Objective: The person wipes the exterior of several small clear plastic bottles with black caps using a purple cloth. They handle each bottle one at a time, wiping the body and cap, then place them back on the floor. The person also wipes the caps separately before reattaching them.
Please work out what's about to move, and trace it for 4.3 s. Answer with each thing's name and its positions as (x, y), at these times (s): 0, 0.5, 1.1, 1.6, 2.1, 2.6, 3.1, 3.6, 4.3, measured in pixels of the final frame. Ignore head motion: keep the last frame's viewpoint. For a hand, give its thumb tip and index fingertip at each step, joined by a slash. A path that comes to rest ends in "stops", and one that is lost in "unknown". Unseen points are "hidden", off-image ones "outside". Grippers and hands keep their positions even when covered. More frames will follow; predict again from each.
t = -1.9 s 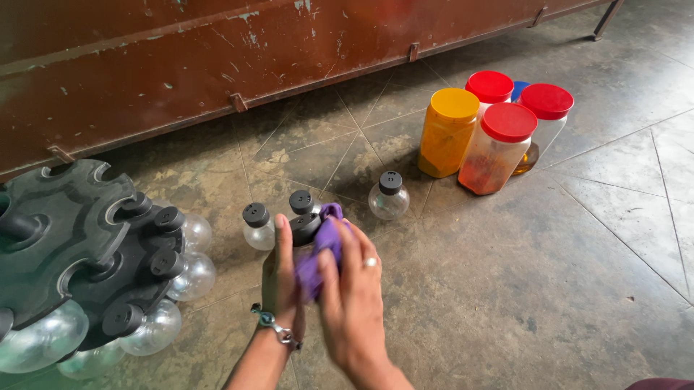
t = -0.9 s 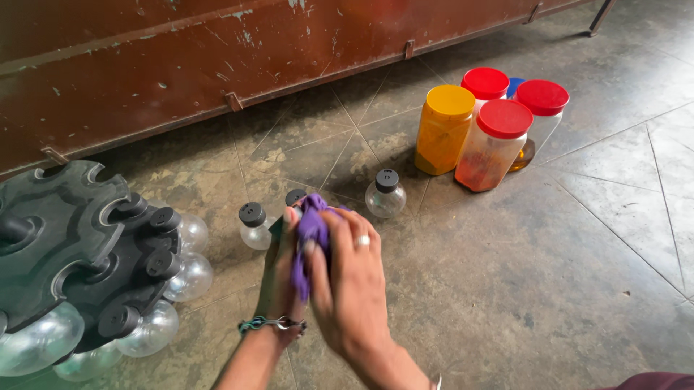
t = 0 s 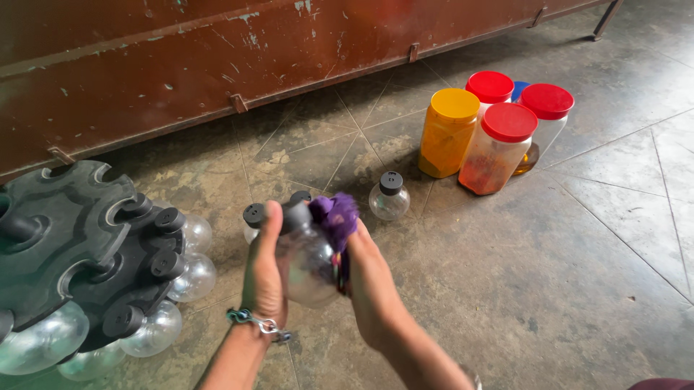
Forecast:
round clear plastic bottle: (307, 260) (317, 251) (329, 239) (305, 255) (306, 256) (307, 257) (319, 268) (313, 275) (305, 284)
purple cloth: (336, 219) (308, 227) (350, 210) (353, 215) (308, 208) (352, 233) (321, 221) (301, 241) (306, 250)
black bottle cap: (295, 216) (293, 216) (291, 216) (313, 241) (311, 242) (310, 243) (327, 261) hidden hidden
left hand: (268, 213)/(308, 216) (285, 205)/(319, 215) (319, 227)/(322, 211) (337, 257)/(306, 225) (328, 260)/(313, 232) (328, 269)/(305, 237) (339, 286)/(320, 229) (317, 260)/(295, 233) (326, 257)/(313, 241)
right hand: (344, 217)/(318, 210) (311, 243)/(321, 205) (362, 211)/(326, 216) (359, 227)/(353, 219) (317, 216)/(321, 195) (364, 244)/(360, 215) (319, 221)/(321, 219) (313, 269)/(309, 230) (326, 267)/(311, 231)

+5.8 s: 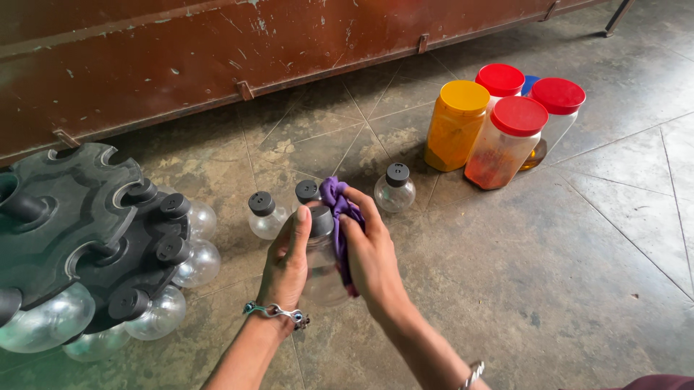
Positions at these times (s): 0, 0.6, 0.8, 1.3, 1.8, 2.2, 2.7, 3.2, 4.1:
round clear plastic bottle: (320, 263) (323, 264) (318, 257) (314, 257) (315, 259) (316, 259) (307, 256) (331, 253) (348, 247)
purple cloth: (340, 217) (342, 223) (330, 213) (334, 217) (300, 213) (326, 222) (338, 213) (355, 233) (381, 228)
black bottle cap: (318, 220) (317, 221) (311, 214) (307, 214) (305, 216) (304, 218) (294, 220) (320, 210) (350, 199)
left hand: (303, 209)/(322, 206) (312, 217)/(322, 202) (306, 210)/(319, 196) (288, 204)/(317, 197) (273, 204)/(311, 202) (294, 210)/(309, 201) (280, 209)/(298, 198) (312, 203)/(331, 194) (371, 296)/(327, 185)
right hand: (346, 220)/(343, 196) (346, 207)/(332, 191) (336, 201)/(323, 175) (334, 210)/(327, 191) (304, 233)/(307, 199) (324, 193)/(320, 191) (326, 234)/(333, 210) (342, 187)/(319, 200) (347, 215)/(342, 217)

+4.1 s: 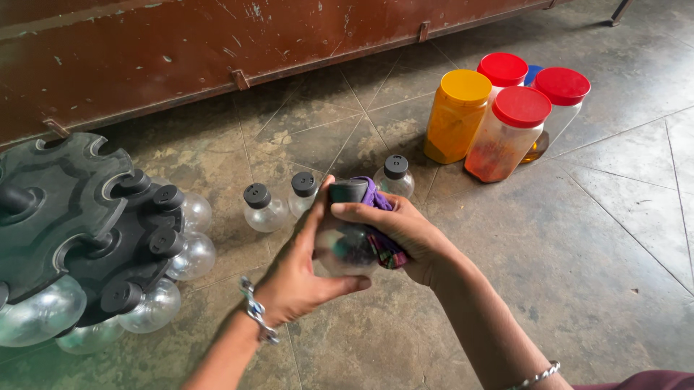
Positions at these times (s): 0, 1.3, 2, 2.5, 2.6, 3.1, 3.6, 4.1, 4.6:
round clear plastic bottle: (346, 242) (334, 222) (338, 253) (291, 232) (293, 232) (279, 238) (288, 229) (342, 240) (330, 241)
purple cloth: (381, 222) (380, 210) (323, 197) (318, 211) (311, 206) (297, 196) (347, 216) (370, 196) (363, 209)
black bottle cap: (349, 192) (372, 191) hidden hidden hidden hidden hidden (364, 217) (308, 203)
left hand: (370, 291)/(325, 177) (358, 231)/(314, 202) (360, 278)/(320, 208) (319, 230)/(293, 198) (331, 234)/(310, 193) (278, 216)/(307, 215) (286, 219)/(299, 219) (367, 280)/(331, 199) (334, 257)/(334, 203)
right hand: (345, 208)/(341, 210) (364, 200)/(364, 207) (313, 175)/(330, 212) (331, 244)/(311, 195) (324, 225)/(317, 184) (290, 219)/(297, 185) (335, 244)/(344, 209) (372, 202)/(355, 206) (364, 211)/(346, 210)

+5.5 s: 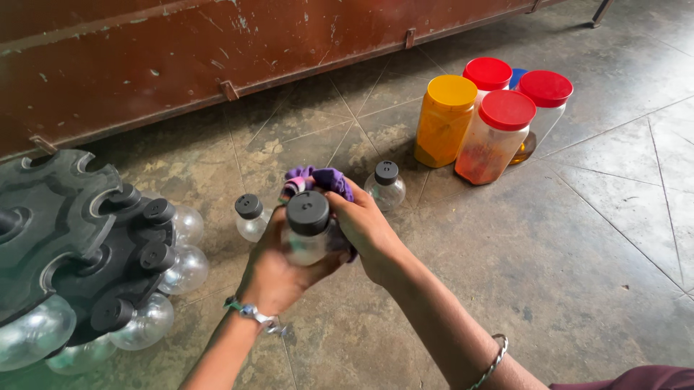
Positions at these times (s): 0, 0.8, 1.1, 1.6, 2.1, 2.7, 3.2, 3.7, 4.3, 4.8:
round clear plastic bottle: (311, 238) (309, 238) (282, 243) (287, 240) (291, 239) (315, 256) (283, 253) (279, 240) (260, 268) (265, 274)
purple cloth: (323, 184) (318, 189) (300, 220) (297, 203) (340, 199) (327, 210) (306, 236) (309, 221) (299, 296) (277, 295)
black bottle cap: (308, 211) (317, 224) (311, 221) (301, 217) (291, 213) (297, 211) (286, 216) (281, 211) (266, 237) (283, 228)
left hand: (351, 263)/(318, 208) (340, 257)/(305, 196) (327, 246)/(295, 213) (317, 240)/(293, 203) (330, 251)/(296, 207) (293, 212)/(316, 212) (280, 203)/(309, 215) (270, 201)/(295, 213) (259, 227)/(297, 239) (234, 235)/(272, 246)
right hand: (325, 193)/(312, 185) (319, 192)/(319, 174) (316, 249)/(291, 224) (312, 238)/(292, 195) (338, 198)/(331, 171) (334, 198)/(325, 188) (320, 240)/(324, 222) (299, 244)/(314, 207) (268, 280)/(270, 248) (258, 251)/(276, 233)

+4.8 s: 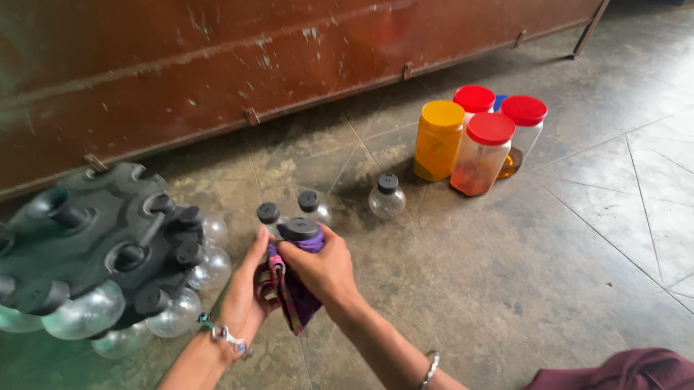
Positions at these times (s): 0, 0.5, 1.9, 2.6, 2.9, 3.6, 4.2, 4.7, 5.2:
round clear plastic bottle: (284, 265) (313, 260) (337, 242) (332, 259) (336, 275) (328, 278) (332, 277) (328, 269) (331, 270)
purple cloth: (295, 276) (308, 268) (374, 251) (389, 289) stops
black bottle cap: (298, 229) (334, 223) (337, 226) (341, 246) (349, 262) (341, 260) (347, 262) (364, 250) (370, 264)
left hand: (261, 231)/(288, 246) (319, 305)/(293, 226) (356, 252)/(334, 234) (346, 278)/(334, 232) (344, 295)/(341, 248) (335, 306)/(333, 260) (333, 303)/(339, 260) (335, 296)/(330, 246) (347, 292)/(327, 252)
right hand: (279, 245)/(292, 233) (308, 228)/(312, 230) (369, 235)/(369, 222) (344, 238)/(353, 255) (341, 248)/(362, 271) (340, 278)/(337, 248) (353, 278)/(345, 250) (368, 260)/(361, 243) (371, 257)/(366, 258)

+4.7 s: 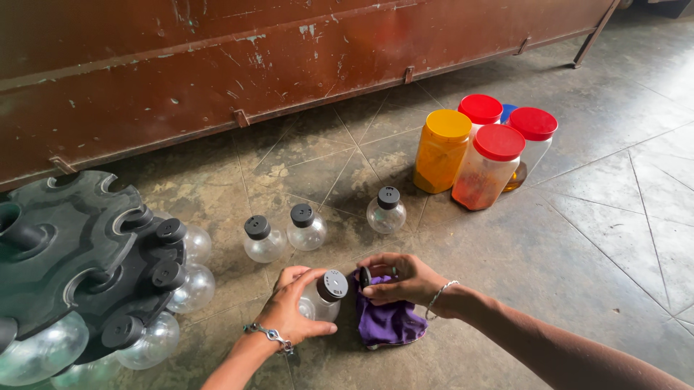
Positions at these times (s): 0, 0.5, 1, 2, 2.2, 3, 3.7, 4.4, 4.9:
round clear plastic bottle: (322, 299) (324, 298) (324, 302) (324, 302) (327, 307) (321, 294) (331, 306) (339, 303) (338, 303)
purple cloth: (388, 319) (388, 319) (388, 319) (378, 303) (347, 269) (351, 316) (334, 252) (347, 249) (342, 252)
black bottle cap: (364, 278) (368, 291) (376, 293) hidden hidden hidden hidden hidden hidden
left hand: (330, 331)/(325, 271) (343, 322)/(320, 275) (332, 315)/(280, 276) (318, 326)/(288, 281) (341, 314)/(328, 283) (333, 300)/(326, 270) (340, 303)/(322, 278) (351, 303)/(330, 272) (348, 302)/(328, 275)
right hand: (369, 293)/(360, 269) (370, 283)/(364, 283) (372, 283)/(374, 286) (394, 294)/(393, 285) (357, 295)/(357, 280) (328, 287)/(330, 281) (333, 291)/(323, 284) (358, 285)/(339, 268) (351, 283)/(332, 277)

